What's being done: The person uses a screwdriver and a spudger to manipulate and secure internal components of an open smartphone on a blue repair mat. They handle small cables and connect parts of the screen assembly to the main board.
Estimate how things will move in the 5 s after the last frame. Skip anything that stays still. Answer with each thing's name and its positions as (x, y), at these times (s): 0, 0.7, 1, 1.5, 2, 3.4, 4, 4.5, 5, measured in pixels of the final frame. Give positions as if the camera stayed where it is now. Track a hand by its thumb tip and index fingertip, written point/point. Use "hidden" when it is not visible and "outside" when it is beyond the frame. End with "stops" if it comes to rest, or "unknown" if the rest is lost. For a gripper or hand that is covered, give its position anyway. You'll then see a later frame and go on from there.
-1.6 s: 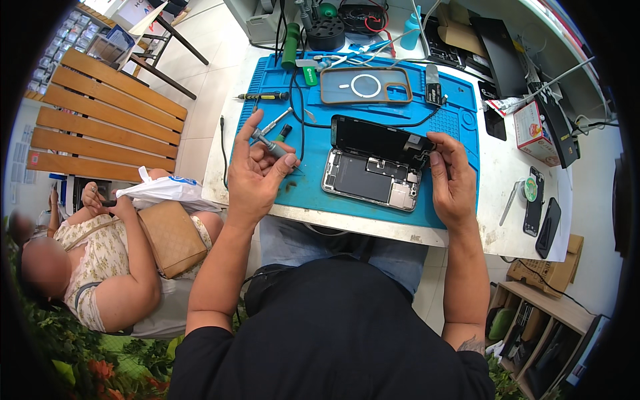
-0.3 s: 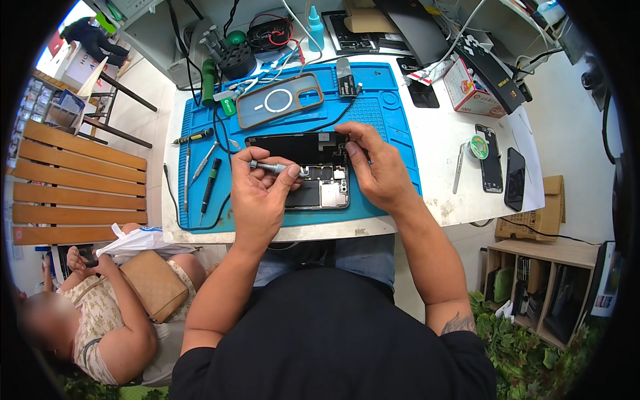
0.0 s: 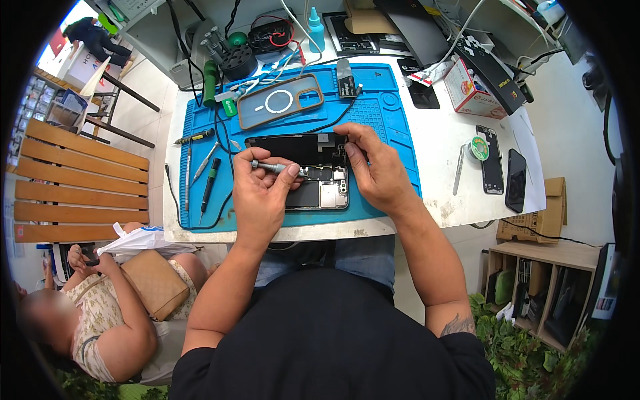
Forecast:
gray precision screwdriver: (277, 168) (276, 168) (278, 168) (295, 171) (310, 165) stops
left hand: (294, 166)/(269, 153) (294, 166)/(269, 154) (296, 167)/(271, 154) (315, 176)/(299, 152) (318, 177)/(329, 136) (308, 177)/(324, 148) (310, 177)/(324, 146) stops

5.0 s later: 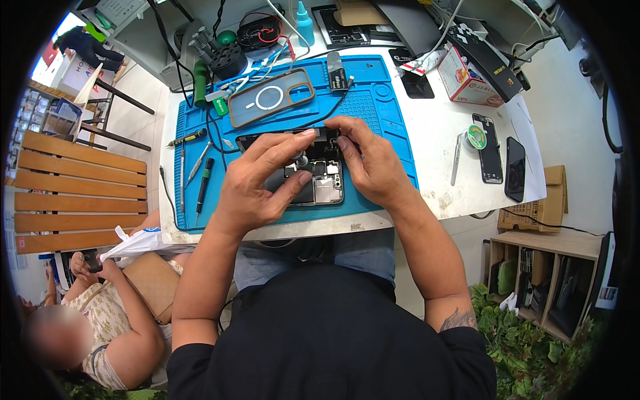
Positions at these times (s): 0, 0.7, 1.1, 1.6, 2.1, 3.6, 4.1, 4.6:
gray precision screwdriver: (301, 161) (233, 130) (195, 92) (212, 91) (205, 84) (230, 76) (206, 171) (214, 185)
black smartphone screen assembly: (286, 134) (296, 148) (292, 145) stops
left hand: (304, 174)/(314, 136) (257, 139)/(236, 97) (212, 93)/(205, 87) (229, 104)/(216, 88) (226, 84)/(218, 79) (249, 80)/(228, 59) (221, 178)/(186, 142) (226, 193)/(195, 159)

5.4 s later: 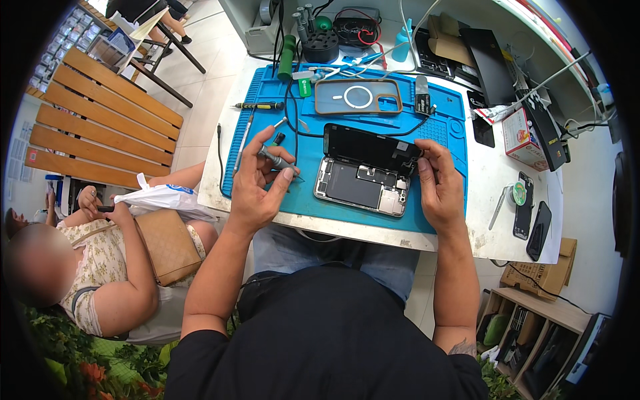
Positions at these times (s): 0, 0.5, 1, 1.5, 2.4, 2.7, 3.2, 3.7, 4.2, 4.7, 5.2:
gray precision screwdriver: (280, 162) (276, 159) (278, 161) (276, 160) (361, 152) (358, 152) (360, 155) (374, 174) (374, 171) stops
left hand: (290, 173)/(269, 129) (290, 164)/(272, 129) (293, 164)/(274, 131) (292, 165)/(273, 130) (372, 166)/(362, 116) (370, 167)/(364, 122) (370, 171)/(369, 126) (377, 184)/(401, 156) (373, 181)/(398, 155) (369, 180)/(400, 157) (367, 181)/(391, 156)

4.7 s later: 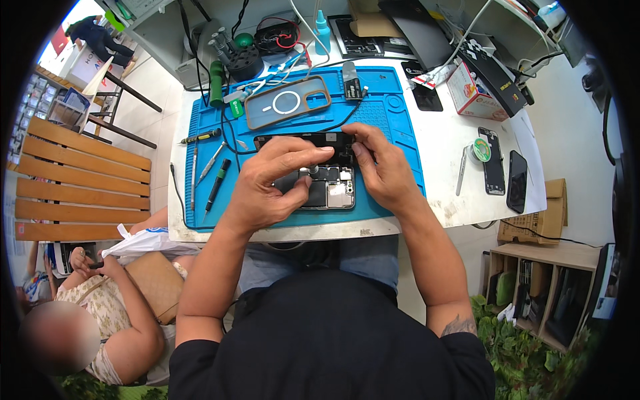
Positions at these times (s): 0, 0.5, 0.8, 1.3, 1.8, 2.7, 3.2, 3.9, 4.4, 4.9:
gray precision screwdriver: (304, 172) (307, 168) (306, 172) (311, 169) (203, 168) (216, 174) (216, 174) (216, 174) (216, 175) (220, 178)
left hand: (309, 181)/(329, 150) (308, 182)/(322, 152) (310, 183)/(323, 152) (311, 177)/(328, 152) (212, 172)/(184, 143) (228, 178)/(201, 153) (234, 177)/(206, 151) (234, 177)/(205, 152) (234, 180)/(204, 153) (233, 186)/(203, 157)

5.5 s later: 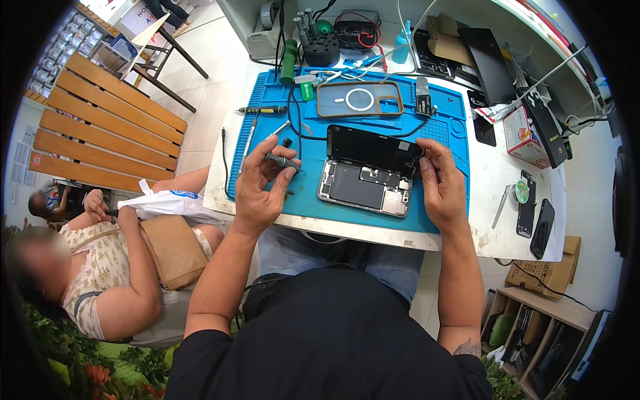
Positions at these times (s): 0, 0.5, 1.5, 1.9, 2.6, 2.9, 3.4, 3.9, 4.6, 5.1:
gray precision screwdriver: (280, 158) (283, 161) (376, 156) (381, 156) (382, 158) (390, 162) (392, 159) (393, 158) (386, 154) (295, 165)
black smartphone screen assembly: hidden (374, 149) (384, 147) (387, 147) (388, 149) (396, 156) (402, 156) (403, 158) (398, 156) (372, 148)

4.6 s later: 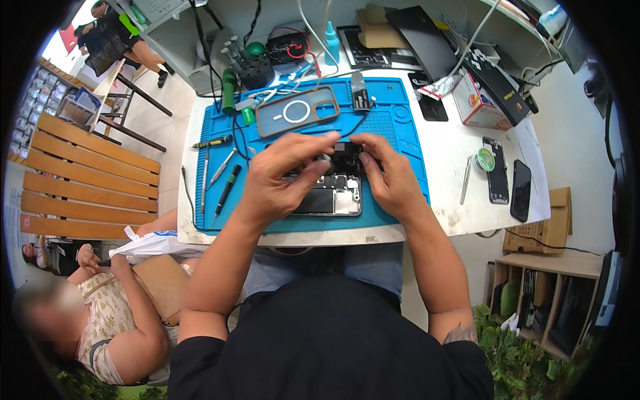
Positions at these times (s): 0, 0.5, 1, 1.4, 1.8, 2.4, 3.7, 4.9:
gray precision screwdriver: (324, 159) (249, 188) (254, 173) hidden hidden hidden (256, 188) (256, 188)
black smartphone screen assembly: (342, 157) (316, 155) (324, 154) (318, 154) (322, 155) (325, 153) (310, 146) (319, 152)
left hand: (319, 164)/(326, 128) (264, 193)/(255, 162) (273, 178)/(264, 153) (275, 169)/(264, 137) (289, 168)/(282, 135) (306, 179)/(312, 149) (337, 180)/(338, 173) (201, 160)/(196, 153)

